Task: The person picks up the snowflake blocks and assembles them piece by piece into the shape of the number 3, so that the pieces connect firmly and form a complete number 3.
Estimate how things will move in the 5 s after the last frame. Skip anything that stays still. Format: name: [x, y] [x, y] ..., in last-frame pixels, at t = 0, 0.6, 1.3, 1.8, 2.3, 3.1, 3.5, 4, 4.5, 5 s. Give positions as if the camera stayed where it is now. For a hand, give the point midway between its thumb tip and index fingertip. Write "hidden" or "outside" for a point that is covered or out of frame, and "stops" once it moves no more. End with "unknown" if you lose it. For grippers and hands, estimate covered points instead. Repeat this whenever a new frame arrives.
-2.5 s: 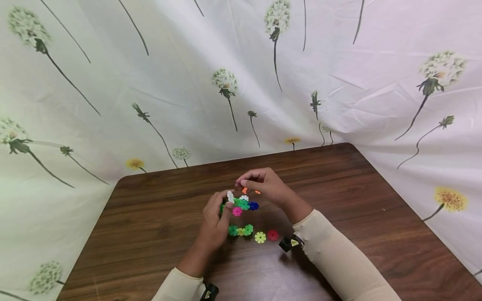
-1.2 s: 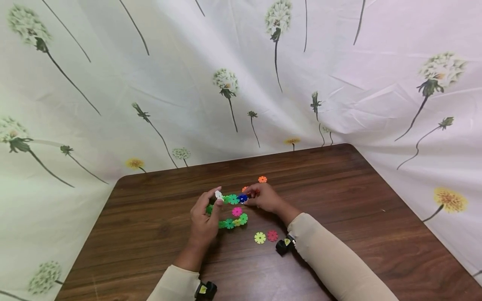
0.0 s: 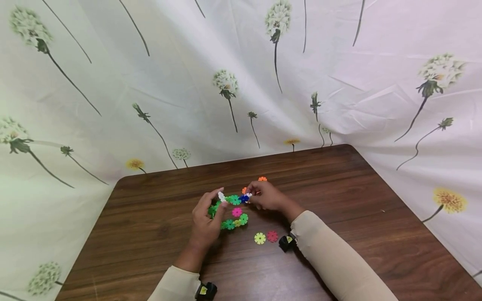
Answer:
white snowflake block: [248, 196] [247, 183] [237, 182] [228, 190] [227, 194] [223, 196] [223, 198] [223, 197] [220, 193] [217, 192]
left hand: [216, 195] [219, 196] [222, 198] [225, 201] [225, 201] [227, 200] [227, 201] [225, 199] [217, 194] [215, 193]
right hand: [238, 197] [236, 180] [226, 180] [219, 187] [217, 191] [216, 195] [215, 196] [216, 194] [228, 191] [249, 192]

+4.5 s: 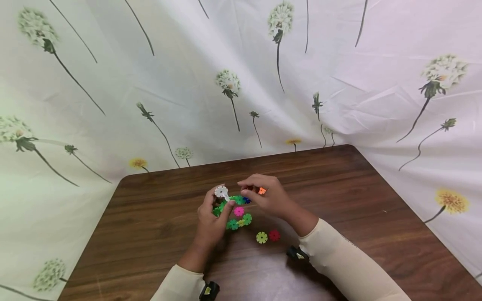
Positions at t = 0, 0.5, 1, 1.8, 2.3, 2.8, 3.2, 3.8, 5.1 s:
white snowflake block: [221, 192] [219, 191] [216, 188] stops
left hand: [219, 193] [217, 192] [209, 187] [202, 186] [200, 186] [201, 186] stops
right hand: [230, 190] [251, 191] [250, 204] [252, 239] [251, 237] [251, 236] [250, 236] stops

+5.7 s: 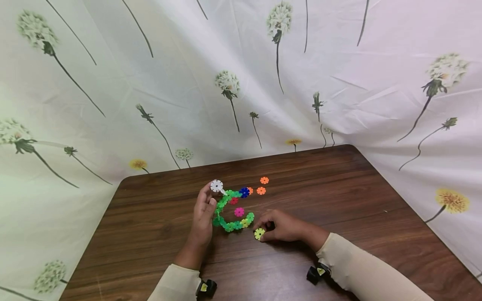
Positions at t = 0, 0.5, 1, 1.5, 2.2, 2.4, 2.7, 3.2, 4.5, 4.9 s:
white snowflake block: [216, 186] [217, 186] [217, 187] [217, 188] [217, 191] [219, 193] [220, 192] [221, 194] stops
yellow snowflake block: [260, 234] [260, 234] [261, 234] [260, 233] [264, 205] [257, 189] [238, 177] [216, 178] [213, 190] [215, 187]
left hand: [205, 189] [206, 190] [207, 190] [206, 188] [207, 191] [210, 193] [211, 194] [212, 194] stops
right hand: [247, 235] [248, 235] [248, 235] [247, 235] [251, 203] [244, 187] [229, 175] [206, 173] [199, 187] [201, 182]

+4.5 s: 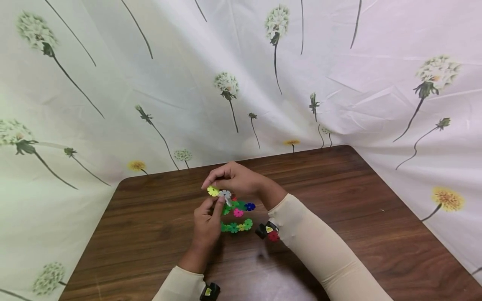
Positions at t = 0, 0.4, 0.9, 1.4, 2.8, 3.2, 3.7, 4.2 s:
mostly green snowflake block assembly: [232, 214] [232, 215] [232, 214] [232, 214] [230, 216] [230, 214] [225, 210] [223, 210]
white snowflake block: [224, 195] [224, 195] [223, 195] [223, 196] [221, 195] [220, 194] [214, 193] [210, 195]
yellow snowflake block: [213, 191] [215, 188] [219, 184] [225, 186] [225, 189] [223, 185] [217, 186] [211, 188]
left hand: [214, 199] [214, 197] [215, 196] [214, 196] [212, 196] [211, 195] [205, 191] [202, 189]
right hand: [199, 187] [201, 183] [210, 180] [217, 183] [214, 191] [212, 185] [234, 188] [252, 218]

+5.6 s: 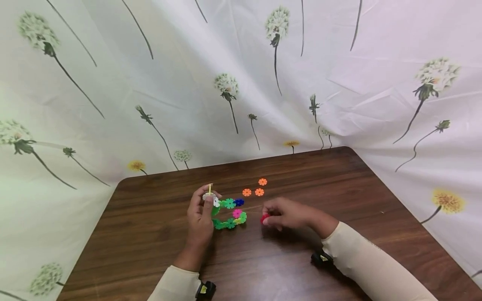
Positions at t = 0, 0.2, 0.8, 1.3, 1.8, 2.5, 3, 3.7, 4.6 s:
red snowflake block: [266, 219] [259, 208] [236, 183] [224, 178] [218, 180] [216, 182] [214, 185] [212, 185] [209, 184]
right hand: [256, 223] [247, 210] [224, 183] [215, 178] [210, 182] [207, 185] [206, 189] [215, 177] [229, 206]

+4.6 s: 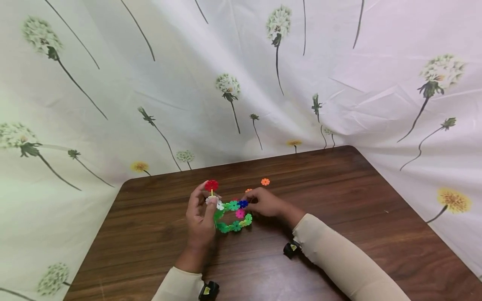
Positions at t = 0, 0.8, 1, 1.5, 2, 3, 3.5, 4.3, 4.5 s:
pink snowflake block: [241, 214] [241, 214] [241, 214] [243, 211] [246, 194] [231, 179] [227, 181] stops
right hand: [232, 207] [238, 213] [235, 213] [233, 207] [236, 193] [222, 178] [218, 179] [215, 182] [214, 182]

